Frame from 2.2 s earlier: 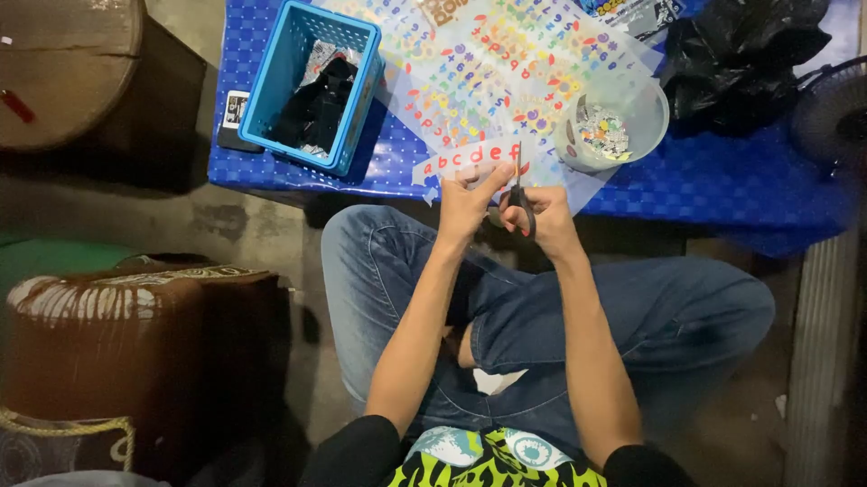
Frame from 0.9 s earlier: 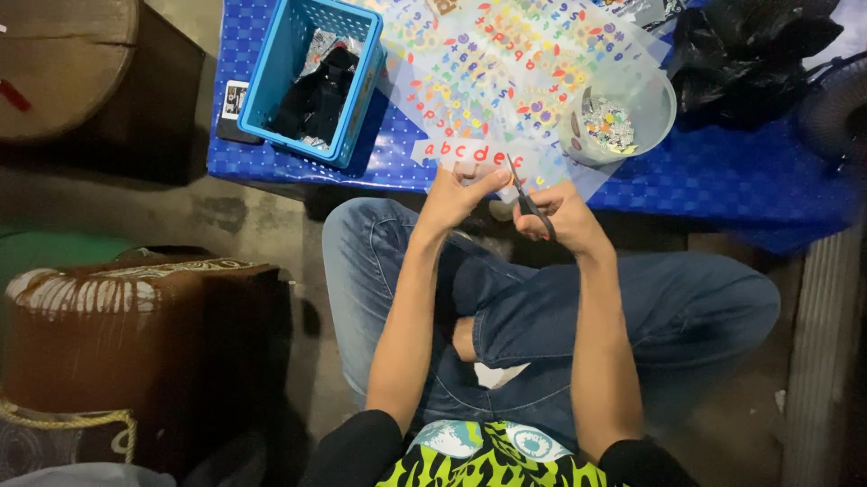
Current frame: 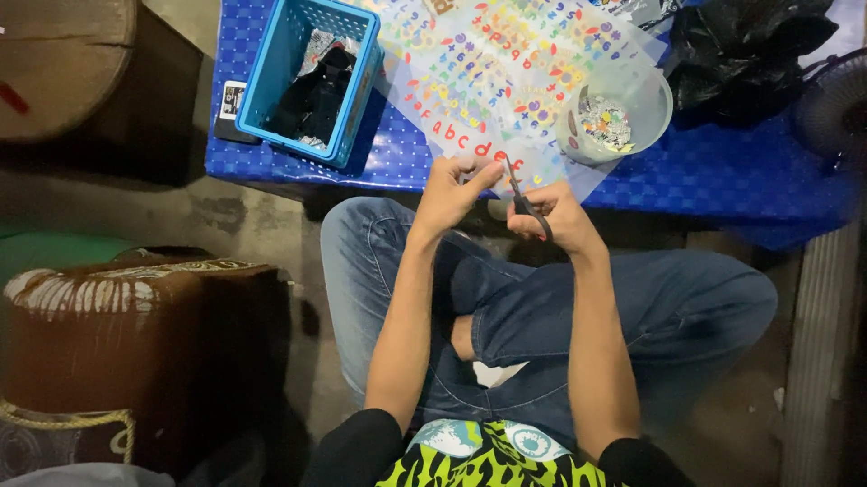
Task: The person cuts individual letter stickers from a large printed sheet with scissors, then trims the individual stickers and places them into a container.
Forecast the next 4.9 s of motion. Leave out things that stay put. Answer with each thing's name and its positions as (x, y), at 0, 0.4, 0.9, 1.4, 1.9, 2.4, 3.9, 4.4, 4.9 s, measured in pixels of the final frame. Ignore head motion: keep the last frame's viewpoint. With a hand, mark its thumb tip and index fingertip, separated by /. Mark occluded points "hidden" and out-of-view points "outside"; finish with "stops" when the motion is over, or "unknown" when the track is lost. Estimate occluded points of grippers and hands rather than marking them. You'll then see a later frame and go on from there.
translucent sticker strip with red letters a–f: (475, 150) (475, 146) (473, 139) (483, 132) (490, 135) (492, 134) (520, 149) (524, 156) (524, 159)
left hand: (505, 167)/(498, 186) (501, 177)/(488, 175) (500, 163)/(486, 180) (499, 158)/(497, 181) (500, 165)/(496, 179) (503, 162)/(501, 174) (509, 157)/(512, 159) (506, 155)/(507, 159) (499, 162)/(495, 170)
right hand: (501, 226)/(521, 233) (503, 229)/(529, 240) (500, 207)/(519, 224) (501, 213)/(518, 225) (500, 218)/(514, 223) (500, 214)/(517, 223) (500, 204)/(521, 221) (500, 210)/(523, 226) (496, 219)/(519, 228)

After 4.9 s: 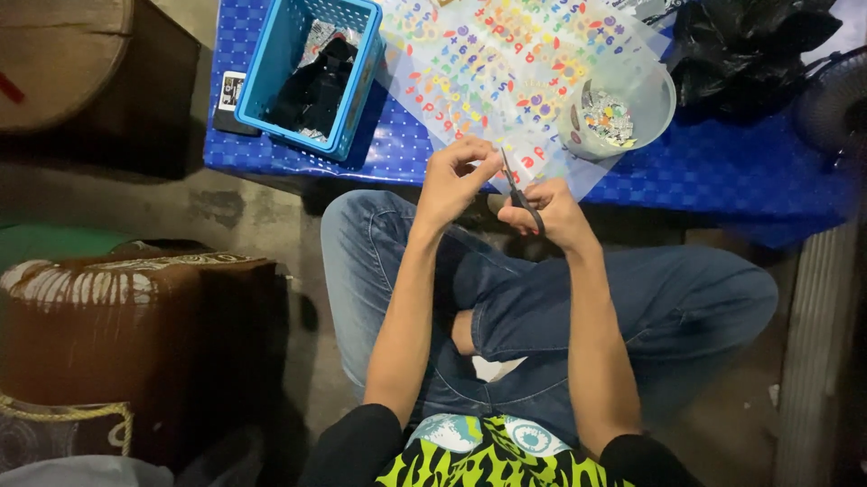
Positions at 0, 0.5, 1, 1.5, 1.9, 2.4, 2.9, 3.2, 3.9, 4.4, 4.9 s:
translucent sticker strip with red letters a–f: (526, 156) (534, 145) (538, 150) (534, 155) (535, 153) (532, 156) (534, 158) (537, 163) (555, 156) (549, 157) (548, 149)
left hand: (501, 158)/(497, 167) (519, 153)/(514, 151) (508, 153)/(511, 159) (506, 157)/(507, 164) (510, 153)/(510, 157) (501, 155)/(504, 161) (499, 155)/(506, 162) (509, 155)/(511, 164) (512, 157)/(517, 157) (517, 156)/(518, 151) (521, 157)/(521, 150)
right hand: (497, 215)/(520, 225) (496, 203)/(518, 216) (496, 201)/(511, 216) (499, 208)/(513, 218) (500, 200)/(518, 214) (497, 207)/(513, 216) (499, 210)/(514, 218) (495, 210)/(511, 219) (496, 207)/(514, 213) (495, 203)/(513, 202) (502, 205)/(520, 204)

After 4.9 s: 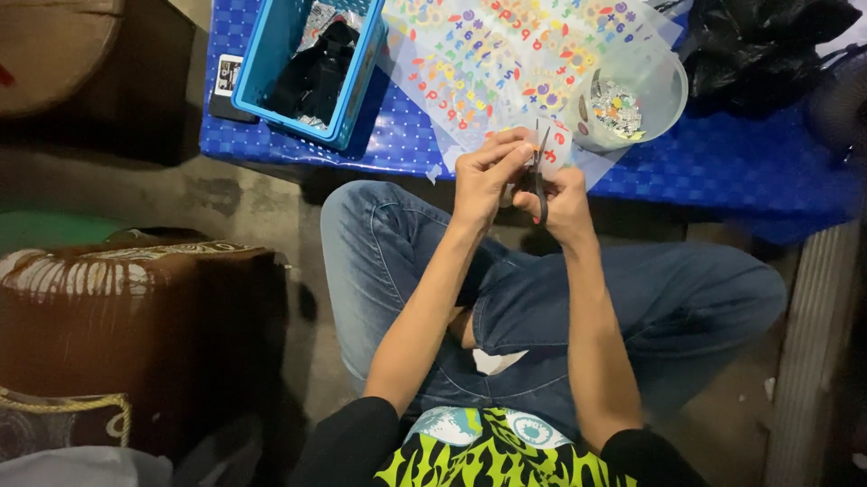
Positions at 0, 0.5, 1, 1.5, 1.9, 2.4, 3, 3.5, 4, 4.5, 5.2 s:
black-handled scissors: (536, 176) (540, 177) (541, 178) (542, 179) (541, 176) (559, 226) (563, 235) (562, 219) (558, 202) (551, 205) (548, 200)
translucent sticker strip with red letters a–f: (557, 141) (562, 143) (562, 142) (562, 141) (561, 139) (546, 144) (563, 166) (579, 159) (567, 159) stops
left hand: (529, 149)/(529, 141) (527, 148)/(529, 138) (523, 150)/(527, 142) (525, 151)/(532, 146) (524, 150)/(532, 144) (512, 147)/(520, 142) (530, 162)/(539, 170) (540, 168)/(544, 175) (534, 169)/(537, 173) (528, 169)/(532, 171) (537, 172)/(537, 165)
right hand: (508, 197)/(525, 197) (509, 206)/(530, 211) (511, 211)/(535, 215) (514, 213)/(527, 207) (515, 209)/(528, 200) (545, 265)/(550, 249) (548, 278)/(555, 262) (541, 257)/(547, 239) (594, 228)/(530, 230) (552, 238)/(526, 227) (519, 232)/(542, 238)

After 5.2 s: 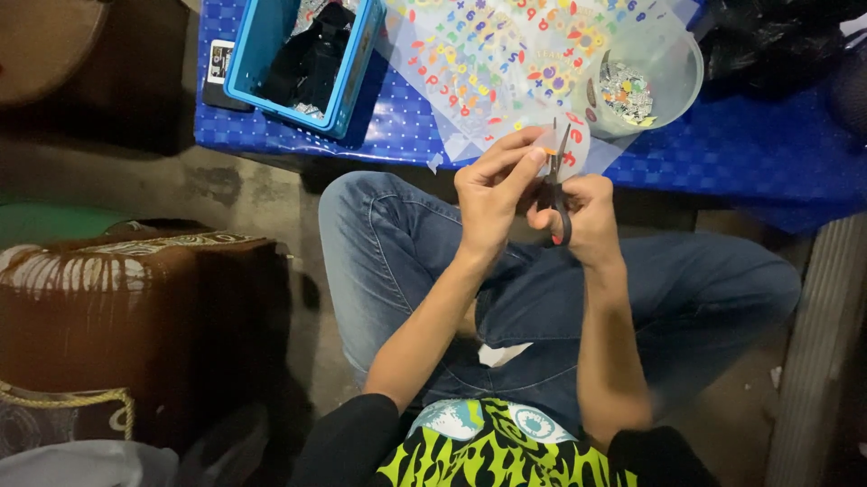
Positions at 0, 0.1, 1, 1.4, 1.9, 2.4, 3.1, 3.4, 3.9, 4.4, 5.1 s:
black-handled scissors: (554, 187) (554, 188) (553, 194) (548, 192) (559, 197) (561, 203) (553, 190) (549, 195) (549, 188) (544, 190) (536, 190)
translucent sticker strip with red letters a–f: (572, 137) (572, 138) (567, 140) (565, 139) (593, 147) (598, 155) (575, 147) (580, 154) (568, 147) (569, 150) (558, 153)
left hand: (543, 157)/(543, 149) (543, 156)/(542, 151) (529, 148)/(540, 146) (530, 149)/(537, 151) (545, 154)/(549, 154) (538, 156)/(545, 162) (535, 150)/(539, 155) (534, 152)/(536, 159) (531, 141)/(535, 149) (528, 145)/(531, 152) (522, 148)/(521, 160)
right hand: (522, 221)/(547, 227) (522, 218)/(546, 226) (527, 229)/(542, 226) (518, 223)/(535, 219) (542, 236)/(545, 224) (542, 235)/(554, 226) (520, 213)/(540, 209) (518, 213)/(538, 211) (519, 211)/(540, 208) (518, 208)/(537, 210) (514, 209)/(530, 213)

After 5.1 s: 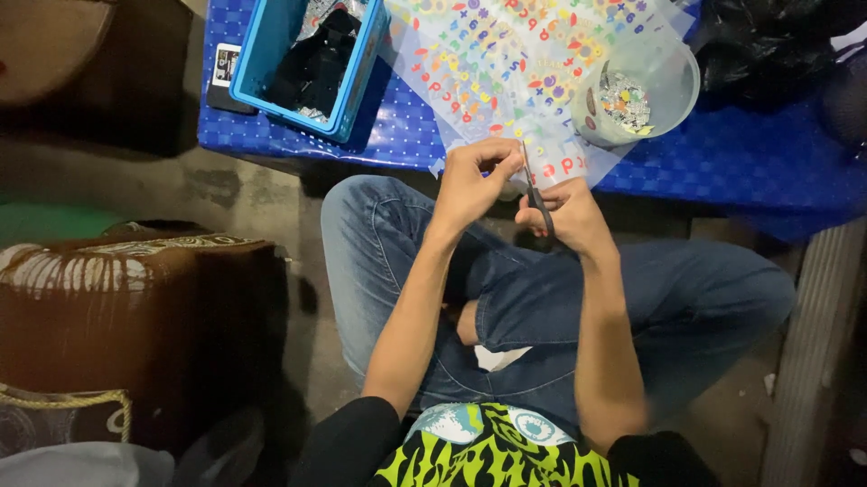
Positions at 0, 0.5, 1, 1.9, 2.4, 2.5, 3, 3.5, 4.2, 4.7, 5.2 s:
black-handled scissors: (534, 198) (531, 194) (531, 194) (531, 187) (549, 226) (587, 207) (580, 163) (591, 162) (576, 165) (550, 198) (548, 196)
translucent sticker strip with red letters a–f: (555, 162) (552, 160) (551, 159) (543, 153) (526, 148) (516, 165) (545, 189) (540, 177) (536, 174) (529, 188) (523, 186)
left hand: (520, 157)/(519, 168) (517, 155)/(519, 162) (516, 160)/(519, 163) (517, 161)/(519, 169) (503, 144)/(505, 151) (511, 150)/(511, 160) (545, 169)/(535, 180) (520, 142)/(519, 108) (539, 150)/(541, 155) (530, 145)/(533, 157) (518, 147)/(514, 165)
right hand: (512, 216)/(527, 220) (510, 216)/(523, 218) (509, 211)/(521, 216) (510, 196)/(529, 222) (531, 262)/(543, 256) (556, 235)/(561, 217) (539, 176)/(554, 150) (541, 169)/(563, 151) (532, 179)/(553, 161) (514, 213)/(555, 217) (514, 211)/(559, 217)

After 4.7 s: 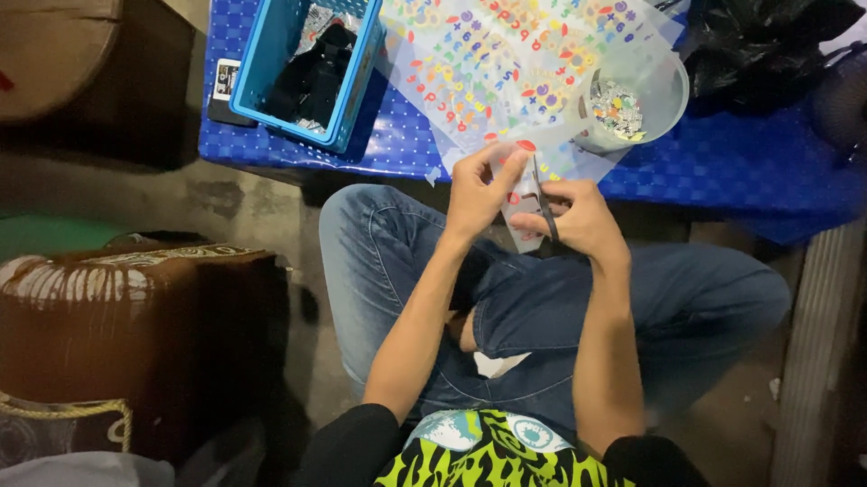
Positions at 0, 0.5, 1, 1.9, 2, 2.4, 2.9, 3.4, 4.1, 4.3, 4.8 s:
black-handled scissors: (543, 206) (541, 203) (542, 201) (541, 196) (540, 194) (539, 190) (538, 190) (535, 190) (589, 175) (590, 160) (578, 158)
translucent sticker strip with red letters a–f: (522, 196) (516, 194) (518, 196) (517, 204) (518, 203) (516, 206) (514, 213) (515, 211) (524, 190) stops
left hand: (522, 154)/(525, 166) (510, 156)/(507, 173) (520, 155)/(517, 172) (527, 153)/(524, 169) (528, 155)/(526, 168) (531, 158)/(528, 168) (531, 157)/(530, 165) (529, 159)/(525, 171) (526, 156)/(522, 169) (533, 160)/(532, 163) (529, 160)/(532, 166)
right hand: (508, 220)/(548, 224) (508, 218)/(552, 224) (509, 218)/(557, 224) (515, 221)/(549, 225) (512, 222)/(543, 229) (509, 219)/(532, 222) (512, 216)/(529, 216) (512, 221)/(543, 224) (542, 205)/(559, 189) (548, 163)/(569, 144) (535, 159)/(555, 150)

